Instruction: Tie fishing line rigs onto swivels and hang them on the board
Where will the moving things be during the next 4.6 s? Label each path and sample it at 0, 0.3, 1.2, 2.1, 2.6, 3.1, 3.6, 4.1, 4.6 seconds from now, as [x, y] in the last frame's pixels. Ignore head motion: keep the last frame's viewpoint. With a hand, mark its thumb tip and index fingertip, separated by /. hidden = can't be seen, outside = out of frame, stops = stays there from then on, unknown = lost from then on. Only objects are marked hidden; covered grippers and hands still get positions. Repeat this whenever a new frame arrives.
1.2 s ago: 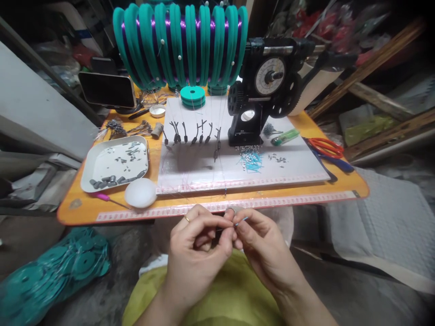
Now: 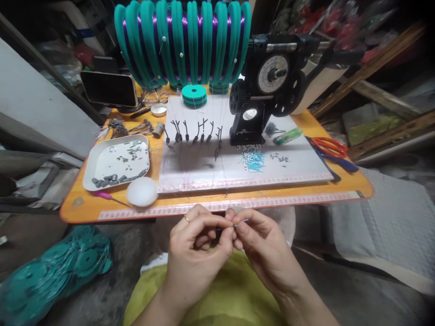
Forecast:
left hand: [229, 229]/[233, 231] [229, 229]/[233, 231] [229, 230]/[234, 233] [228, 233]/[236, 234] [230, 235]/[237, 236] [228, 237]/[236, 237] [225, 236]/[235, 233] stops
right hand: [236, 224]/[235, 224] [236, 225]/[235, 225] [233, 226]/[233, 226] [236, 231]/[236, 236] [238, 232]/[238, 239] [237, 232]/[238, 241] [235, 229]/[233, 237] [233, 232]/[234, 236] [234, 228]/[233, 233]

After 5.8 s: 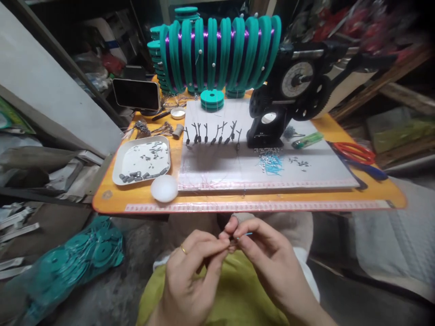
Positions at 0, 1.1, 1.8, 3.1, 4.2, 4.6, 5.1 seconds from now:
small blue swivel on fishing line: [243, 235] [253, 233] [262, 221] [260, 225] [261, 223] [250, 229] [263, 227]
left hand: [219, 250]/[231, 249] [222, 247]/[240, 242] [132, 215]/[134, 209] [220, 191]/[219, 177] [228, 217]/[225, 191] [227, 222]/[239, 221] [246, 247]/[241, 248]
right hand: [236, 236]/[235, 238] [247, 236]/[247, 239] [254, 221]/[250, 223] [257, 226]/[252, 231] [260, 223]/[257, 223] [255, 236]/[252, 234] [254, 242]/[247, 239]

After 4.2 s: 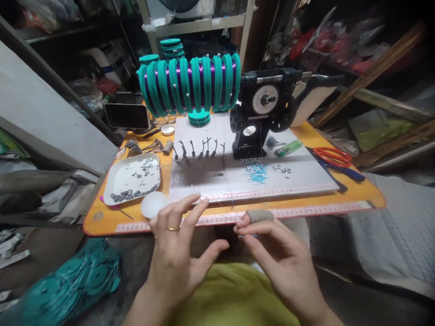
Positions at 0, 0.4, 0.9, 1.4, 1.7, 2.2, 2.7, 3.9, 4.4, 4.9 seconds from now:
small blue swivel on fishing line: [243, 235] [235, 243] [247, 239] [259, 235] [258, 235] [255, 238] [253, 239] [249, 231] [249, 233] [245, 239]
left hand: [214, 232]/[208, 206] [213, 237]/[223, 236] [226, 262]/[222, 264] [241, 243]/[249, 241] [242, 241]/[250, 236] [243, 239]/[249, 237] [242, 242]/[249, 245] [230, 231]/[236, 226] [232, 235]/[241, 235] [232, 237]/[237, 245]
right hand: [243, 236]/[239, 236] [240, 249]/[236, 247] [241, 255]/[232, 253] [258, 236]/[254, 237] [257, 235]/[253, 235] [253, 238]/[249, 239] [250, 241]/[246, 241] [250, 232]/[250, 235] [246, 234]/[245, 236] [245, 239]/[246, 248]

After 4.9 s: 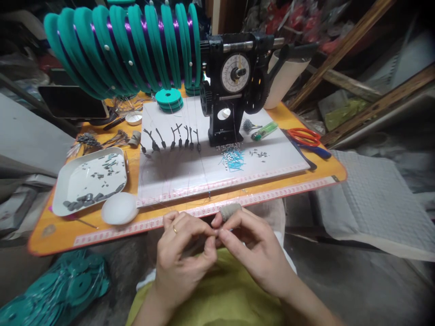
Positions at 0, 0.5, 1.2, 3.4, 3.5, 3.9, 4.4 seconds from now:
pink-handled needle tool: [75, 217] [75, 217] [75, 217] [104, 233] [213, 200] [234, 208] [230, 206]
small blue swivel on fishing line: [221, 232] [220, 234] [217, 236] hidden hidden [184, 221] [182, 220]
right hand: [219, 232]/[221, 242] [219, 236]/[222, 249] [219, 237]/[218, 248] [54, 273]/[34, 283] [145, 228]/[129, 230] [204, 213]/[201, 214] [202, 212]/[199, 214]

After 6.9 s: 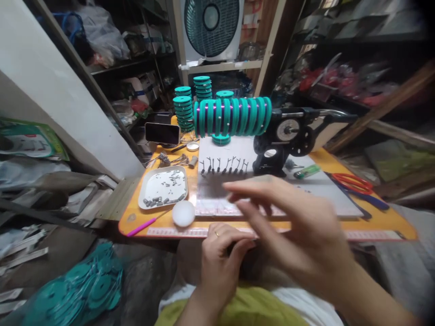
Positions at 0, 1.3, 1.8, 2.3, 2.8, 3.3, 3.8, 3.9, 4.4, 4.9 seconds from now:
left hand: [246, 231]/[246, 227] [260, 239]/[270, 244] [262, 239]/[270, 244] [260, 240]/[270, 245] [261, 239]/[268, 245] [261, 242]/[279, 239] [262, 243]/[272, 246] [262, 243]/[272, 245] [261, 242]/[268, 244] [259, 246]/[266, 246]
right hand: [240, 209]/[224, 194] [276, 235]/[278, 240] [275, 238]/[276, 241] [275, 241]/[274, 239] [277, 239]/[276, 240] [274, 240]/[276, 244] [316, 200]/[313, 197] [314, 199]/[310, 198] [327, 216]/[322, 212] [294, 250]/[298, 241]

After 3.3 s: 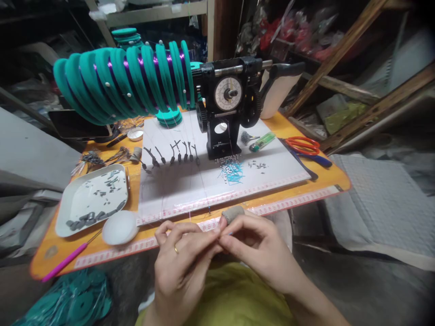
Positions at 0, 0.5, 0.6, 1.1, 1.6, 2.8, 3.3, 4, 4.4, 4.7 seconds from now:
small blue swivel on fishing line: [222, 237] [222, 239] [221, 237] [218, 237] [214, 242] [213, 245] [219, 251] hidden hidden hidden
left hand: [208, 241]/[222, 238] [210, 241]/[218, 245] [210, 240]/[217, 243] [209, 240]/[213, 243] [206, 246]/[209, 248] [205, 247]/[207, 250] [212, 251]/[215, 255] [189, 236]/[198, 234] [183, 242]/[190, 234] [186, 240]/[194, 234]
right hand: [215, 241]/[220, 243] [267, 173]/[264, 170] [265, 172]/[262, 172] [276, 189]/[272, 185] [240, 242]/[239, 237] [226, 243]/[234, 234] [227, 250]/[226, 248] [251, 221]/[248, 213] [208, 246]/[198, 225] [235, 243]/[227, 220]

